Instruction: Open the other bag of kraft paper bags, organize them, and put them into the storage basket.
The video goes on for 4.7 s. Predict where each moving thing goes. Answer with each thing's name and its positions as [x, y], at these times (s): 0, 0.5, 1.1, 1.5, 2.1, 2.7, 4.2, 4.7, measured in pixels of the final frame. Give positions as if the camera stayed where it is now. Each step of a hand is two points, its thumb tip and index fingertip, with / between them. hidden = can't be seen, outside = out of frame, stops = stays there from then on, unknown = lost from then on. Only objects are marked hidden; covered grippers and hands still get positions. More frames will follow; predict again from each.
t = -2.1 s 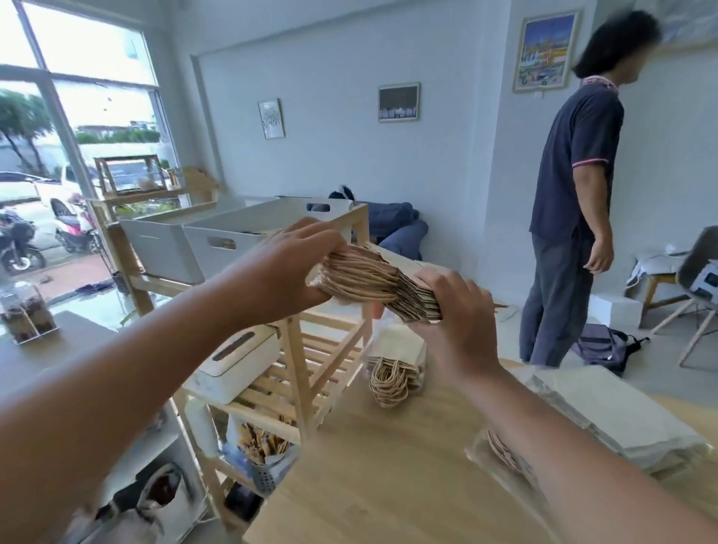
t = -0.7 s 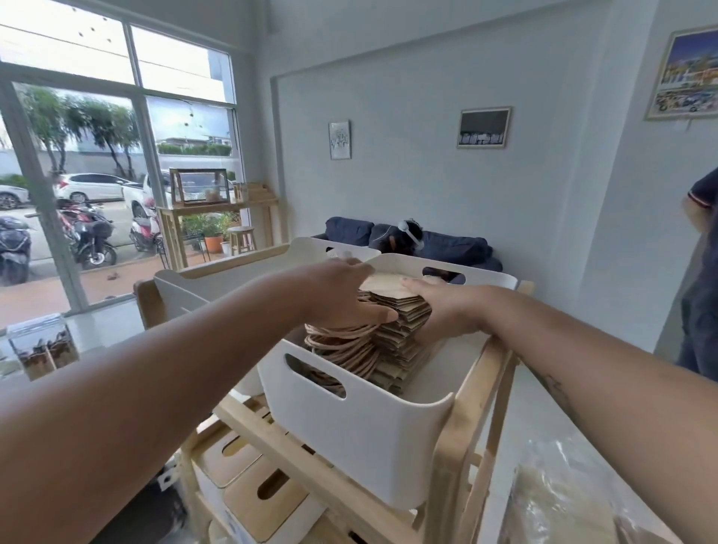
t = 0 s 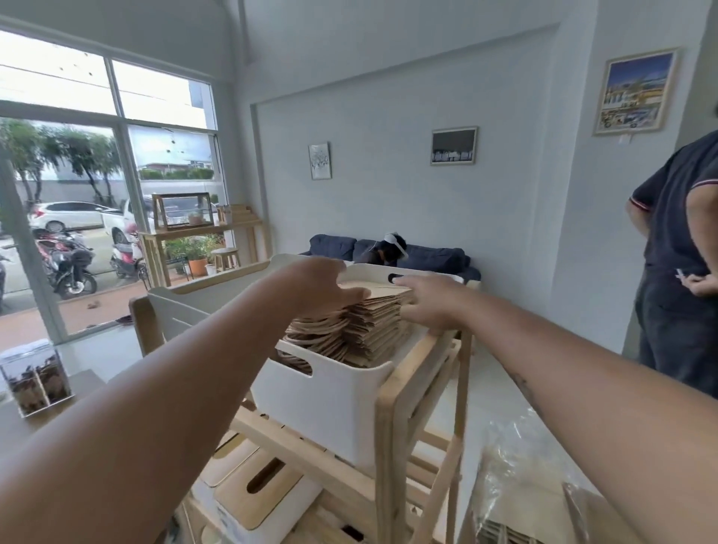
plastic pack of large kraft bags: [600, 518] [600, 518] [600, 518] [600, 518] outside outside outside outside
left hand: [366, 292]/[343, 273] [540, 346]/[516, 334] outside outside outside outside outside outside
right hand: [398, 307]/[390, 275] [622, 384]/[596, 348] outside outside outside outside outside unknown

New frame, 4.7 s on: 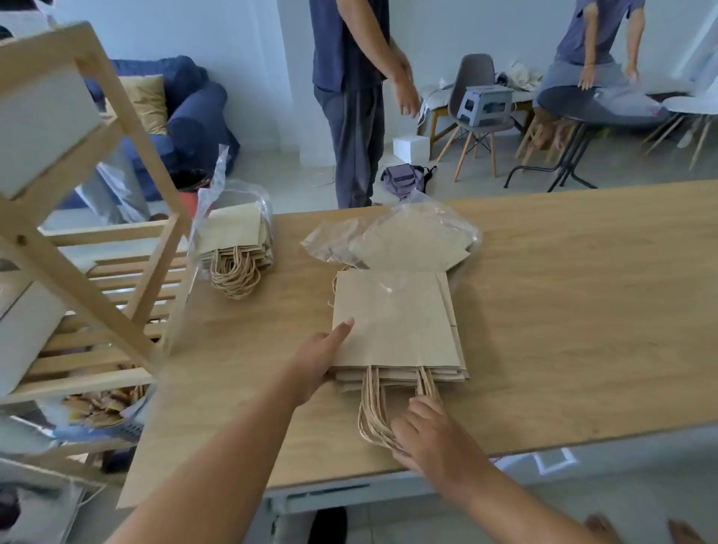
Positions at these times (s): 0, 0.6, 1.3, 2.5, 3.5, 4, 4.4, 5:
stack of large kraft paper bags: [395, 331] [306, 396] [284, 329] [231, 406] [319, 412] [323, 411] [322, 411] [315, 413]
left hand: [357, 320]/[355, 343] [235, 407]/[259, 413] [248, 362]/[235, 332] [198, 355]/[160, 340] [299, 404]/[285, 360] [300, 405]/[286, 361] [300, 406]/[286, 361] [238, 394]/[188, 376]
right hand: [395, 467]/[403, 444] [327, 493]/[349, 483] [207, 246]/[226, 217] [261, 384]/[295, 346] [392, 393]/[398, 351] [400, 392]/[405, 351] stops

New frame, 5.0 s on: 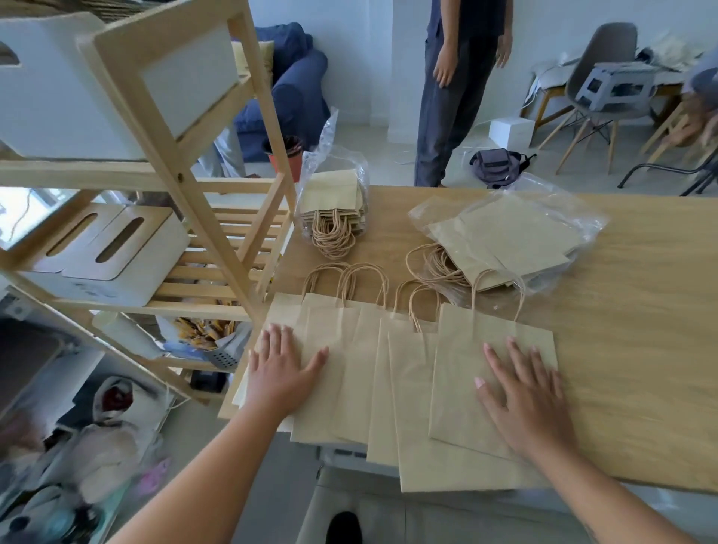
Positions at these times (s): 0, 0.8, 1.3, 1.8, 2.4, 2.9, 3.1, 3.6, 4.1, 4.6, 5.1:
stack of large kraft paper bags: [387, 381] [385, 380] [360, 371] [333, 374] [342, 260] [341, 267] [342, 262] [344, 259] [342, 257] [339, 238] [331, 261]
left hand: [323, 346]/[281, 321] [366, 343]/[339, 309] [324, 312]/[279, 330] [321, 329]/[307, 335] [324, 272]/[295, 234] [316, 272]/[280, 209] [313, 259]/[291, 218] [314, 255]/[300, 223] [313, 252]/[300, 224] [308, 233]/[295, 202] [342, 199]/[324, 150]
right hand: [481, 381]/[490, 344] [481, 391]/[504, 363] [384, 371]/[416, 340] [355, 354]/[405, 331] [367, 274]/[394, 244] [368, 264]/[390, 208] [369, 248]/[384, 213] [372, 247]/[385, 219] [369, 246]/[382, 219] [369, 226]/[378, 200] [365, 247]/[373, 217]

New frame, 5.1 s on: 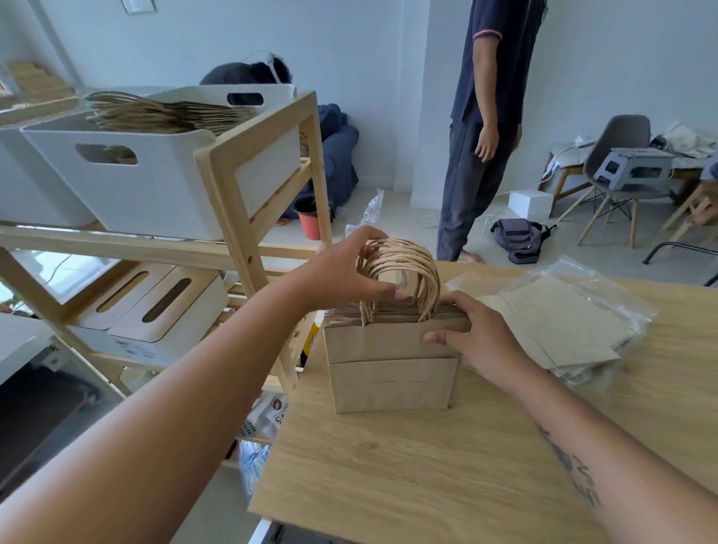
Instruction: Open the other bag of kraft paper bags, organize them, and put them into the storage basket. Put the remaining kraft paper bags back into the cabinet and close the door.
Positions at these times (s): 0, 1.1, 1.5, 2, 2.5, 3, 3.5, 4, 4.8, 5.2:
stack of large kraft paper bags: [393, 353] [482, 78] outside outside [32, 107] outside outside outside hidden hidden
plastic pack of large kraft bags: [567, 325] [567, 325] [567, 325] [567, 325] [567, 325] [567, 325] [567, 325] [567, 325] [543, 322] [548, 329]
left hand: [409, 294]/[388, 242] [369, 58]/[352, 17] outside outside outside outside [148, 41]/[133, 22] [392, 147]/[378, 135] [480, 296]/[458, 276] [501, 318]/[488, 306]
right hand: [421, 336]/[429, 306] [448, 159]/[464, 157] [238, 9]/[256, 5] [30, 57]/[40, 58] [129, 137]/[140, 134] [88, 91]/[66, 80] [225, 59]/[223, 34] [480, 161]/[477, 142] [551, 359]/[601, 353] [554, 368]/[592, 359]

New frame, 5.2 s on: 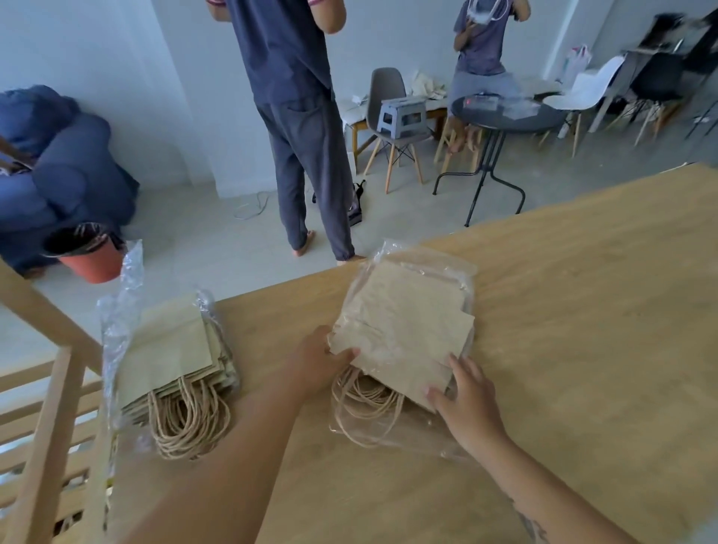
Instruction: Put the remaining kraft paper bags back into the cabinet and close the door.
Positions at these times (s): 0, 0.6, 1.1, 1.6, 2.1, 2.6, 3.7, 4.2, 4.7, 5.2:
plastic pack of large kraft bags: [404, 334] [408, 325] [417, 328] [418, 334] [410, 330] stops
plastic pack of small kraft bags: [171, 361] [171, 361] [171, 361] [171, 361] [171, 361] [169, 357] [289, 538] outside outside outside
left hand: [357, 348]/[338, 333] [354, 326]/[340, 330] [350, 299]/[333, 327] [372, 337]/[353, 335] [120, 374]/[111, 376] [166, 369]/[140, 392] outside outside outside outside
right hand: [426, 382]/[451, 349] [423, 359]/[443, 333] [473, 330]/[471, 351] [460, 343]/[482, 321] [269, 348]/[265, 340] [163, 339]/[227, 326] outside/[322, 501] outside outside outside

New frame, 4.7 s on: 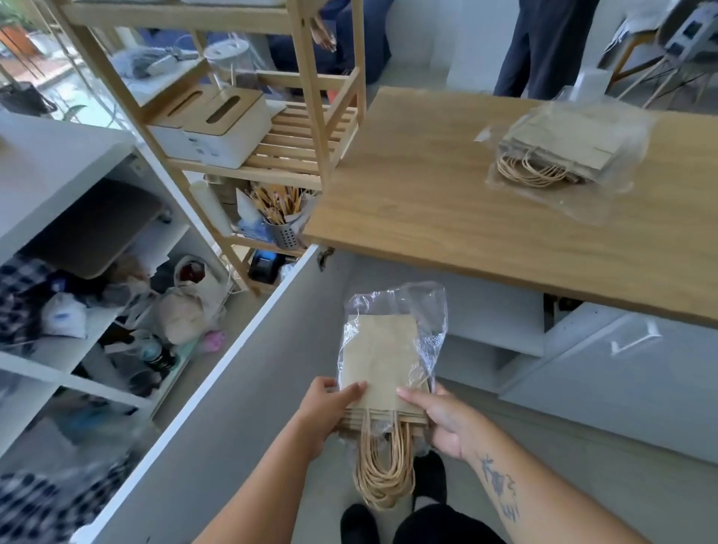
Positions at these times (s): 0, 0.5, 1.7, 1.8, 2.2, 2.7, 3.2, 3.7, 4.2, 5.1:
plastic pack of large kraft bags: [567, 151] [567, 151] [567, 151] [567, 151] [567, 151] [567, 151] [561, 154] [551, 165] [508, 245] [457, 404]
plastic pack of small kraft bags: [384, 365] [386, 308] [373, 274] stops
left hand: [370, 383]/[346, 386] [375, 310]/[361, 315] [358, 300]/[354, 295] [357, 302]/[354, 297] [390, 245]/[385, 253] [502, 158]/[496, 153] [534, 135]/[507, 138] [522, 151]/[508, 165] [469, 235]/[457, 243] [414, 418]/[409, 423]
right hand: [391, 398]/[413, 382] [394, 315]/[402, 313] [393, 292]/[395, 282] [396, 294]/[396, 287] [479, 240]/[473, 253] [616, 159]/[620, 161] [593, 153]/[600, 172] [583, 164]/[589, 177] [541, 251]/[555, 254] [495, 425]/[510, 405]

